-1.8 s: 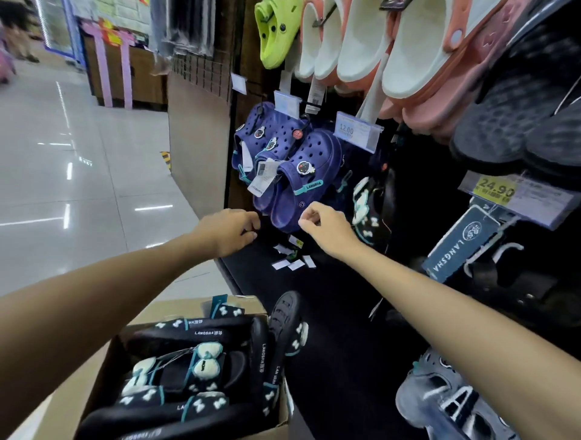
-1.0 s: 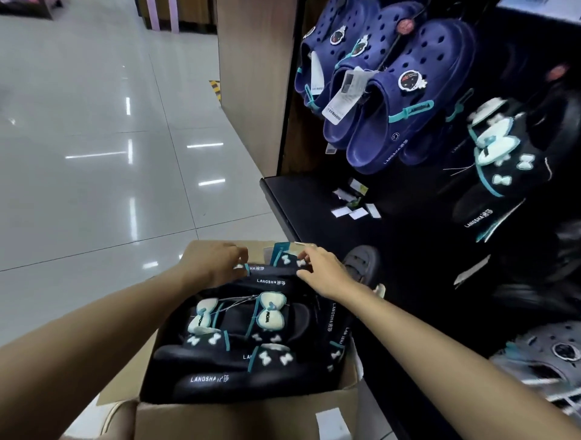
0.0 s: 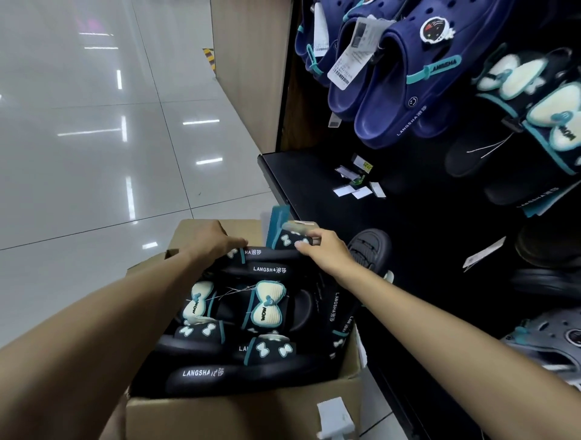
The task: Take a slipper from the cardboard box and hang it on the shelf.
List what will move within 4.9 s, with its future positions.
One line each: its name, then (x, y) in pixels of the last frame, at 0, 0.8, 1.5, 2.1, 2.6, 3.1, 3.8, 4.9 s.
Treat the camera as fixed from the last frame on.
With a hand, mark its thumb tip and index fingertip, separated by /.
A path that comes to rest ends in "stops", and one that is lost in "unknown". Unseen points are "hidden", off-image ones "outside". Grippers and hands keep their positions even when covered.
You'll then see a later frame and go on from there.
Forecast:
pair of black slippers with bows: (265, 260) (268, 252) (233, 235) (239, 232) (254, 234) (231, 276) (204, 287) (327, 281)
left hand: (251, 238)/(227, 245) (246, 219)/(225, 201) (224, 224)/(191, 197) (235, 207)/(196, 170) (239, 223)/(216, 185) (197, 251)/(199, 199) (211, 254)/(220, 209) (353, 241)/(323, 230)
right hand: (295, 244)/(302, 233) (301, 232)/(345, 229) (260, 235)/(314, 230) (281, 215)/(331, 214) (303, 227)/(347, 213) (295, 262)/(320, 214) (261, 292)/(254, 220) (373, 277)/(377, 209)

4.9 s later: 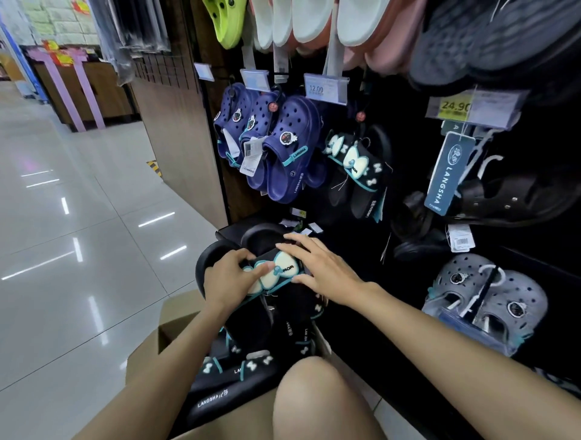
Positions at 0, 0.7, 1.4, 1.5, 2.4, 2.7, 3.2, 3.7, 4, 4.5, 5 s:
pair of black slippers with bows: (259, 283) (337, 307) (362, 315) (369, 316) (390, 329) (390, 329) (386, 326) (360, 311) (330, 308) (325, 321) (362, 330)
black shoe hanger with red label: hidden hidden hidden hidden (515, 416) (515, 421) (508, 414) (462, 399) (415, 367) (386, 337) (391, 333)
left hand: (272, 260)/(256, 261) (360, 285)/(336, 285) (381, 296)/(358, 296) (391, 297)/(366, 298) (408, 310)/(388, 307) (407, 311)/(387, 307) (404, 306)/(385, 304) (377, 291)/(361, 290) (348, 284)/(334, 286) (342, 291)/(328, 294) (362, 291)/(356, 302)
right hand: (293, 278)/(280, 240) (380, 331)/(379, 318) (459, 420)/(461, 411) (472, 424)/(475, 413) outside/(515, 439) outside (515, 439)/outside (473, 434)/(481, 432) (424, 403)/(431, 402) (399, 377)/(399, 372) (410, 377)/(409, 370)

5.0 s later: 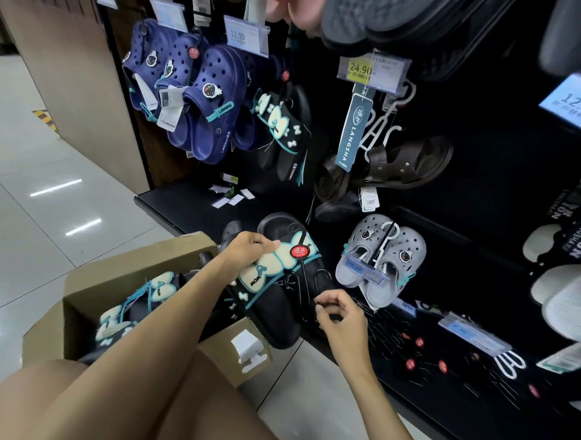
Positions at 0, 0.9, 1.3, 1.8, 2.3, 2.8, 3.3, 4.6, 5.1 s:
pair of black slippers with bows: (280, 277) (287, 275) (297, 279) (287, 276) (285, 292) (299, 299) (297, 298) (289, 288) (289, 288)
black shoe hanger with red label: (304, 277) (305, 275) (299, 265) (290, 265) (283, 276) (290, 278) (290, 282) (286, 260) (290, 263)
left hand: (281, 242)/(275, 253) (283, 244)/(289, 244) (298, 259)/(300, 255) (300, 236)/(279, 255) (299, 252)/(288, 268) (303, 258)/(294, 269) (307, 264)/(286, 272) (298, 242)/(287, 255) (304, 245)/(279, 257)
right hand: (318, 310)/(316, 303) (321, 304)/(319, 296) (319, 296)/(316, 288) (319, 284)/(323, 270) (308, 306)/(312, 256) (322, 299)/(337, 263) (317, 293)/(334, 257) (316, 315)/(317, 267) (301, 282)/(302, 248)

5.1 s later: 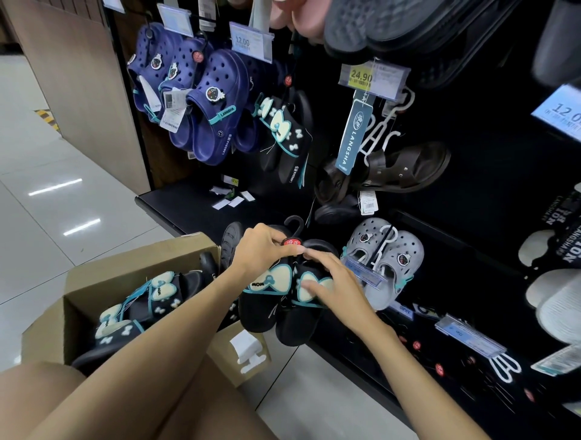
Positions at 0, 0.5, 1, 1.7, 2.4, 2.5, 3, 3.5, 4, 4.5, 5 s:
pair of black slippers with bows: (289, 288) (286, 287) (293, 277) (297, 274) (266, 224) (267, 214) (267, 160) (271, 144) (267, 136) (278, 134) (278, 134)
black shoe hanger with red label: (290, 263) (287, 262) (297, 255) (301, 244) (265, 189) (264, 179) (273, 129) (276, 101) (271, 98) (281, 98) (281, 96)
left hand: (304, 246)/(280, 258) (301, 250)/(286, 255) (294, 254)/(294, 243) (288, 242)/(288, 239) (240, 216)/(241, 202) (233, 222)/(236, 203) (226, 222)/(229, 219) (218, 214)/(224, 212) (215, 213)/(221, 210) (211, 215)/(219, 212) (205, 219)/(213, 217)
right hand: (301, 282)/(302, 249) (293, 233)/(295, 236) (305, 225)/(306, 228) (306, 212)/(309, 217) (266, 155)/(273, 157) (263, 145)/(271, 148) (280, 97)/(286, 102) (283, 69)/(288, 69) (277, 70)/(281, 72) (286, 69)/(291, 70) (286, 98)/(292, 97)

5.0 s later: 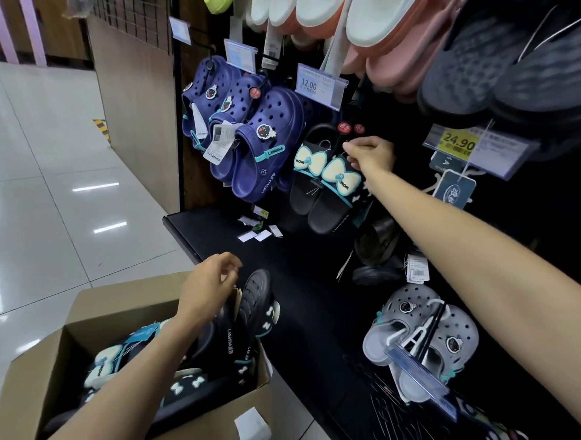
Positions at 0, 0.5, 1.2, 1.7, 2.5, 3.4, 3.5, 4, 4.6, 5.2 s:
pair of black slippers with bows: (134, 351) (134, 351) (143, 353) (144, 355) (148, 335) (141, 294) (123, 286) (96, 305) (105, 302) (111, 300)
left hand: (233, 269)/(242, 268) (209, 292)/(218, 292) (125, 359)/(119, 349) (141, 367)/(120, 359) (111, 338)/(89, 328) (120, 281)/(78, 268) (101, 273)/(57, 260) (67, 291)/(26, 273) (74, 281)/(34, 270) (81, 287)/(43, 267)
right hand: (344, 146)/(351, 146) (260, 249)/(264, 247) (174, 343)/(189, 329) (166, 341)/(177, 343) (195, 323)/(189, 317) (157, 282)/(202, 273) (137, 273)/(190, 263) (121, 294)/(174, 284) (134, 288)/(184, 278) (140, 289)/(188, 279)

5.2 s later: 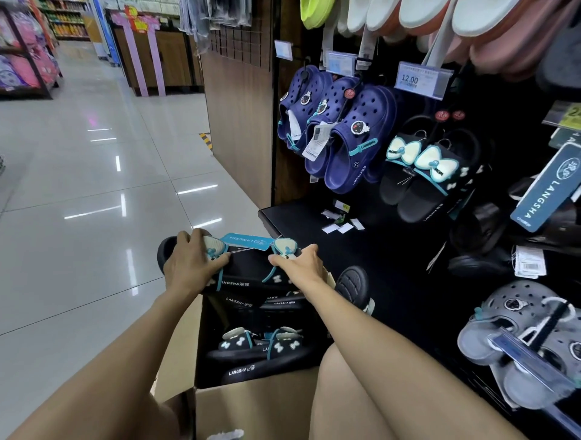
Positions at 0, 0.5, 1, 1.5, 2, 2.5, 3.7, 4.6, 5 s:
pair of black slippers with bows: (245, 265) (253, 286) (255, 286) (257, 288) (258, 283) (281, 277) (333, 248) (377, 305) (378, 310)
left hand: (230, 253)/(206, 237) (242, 284)/(235, 254) (256, 283)/(249, 249) (264, 269)/(260, 258) (272, 257)/(259, 259) (294, 250)/(282, 254) (338, 223)/(323, 227) (391, 286)/(370, 282) (390, 290)/(370, 286)
right hand: (267, 257)/(299, 254) (281, 272)/(301, 250) (282, 288)/(278, 248) (285, 288)/(269, 254) (287, 290)/(274, 247) (309, 273)/(306, 240) (470, 408)/(469, 405) outside/(478, 434) outside/(483, 439)

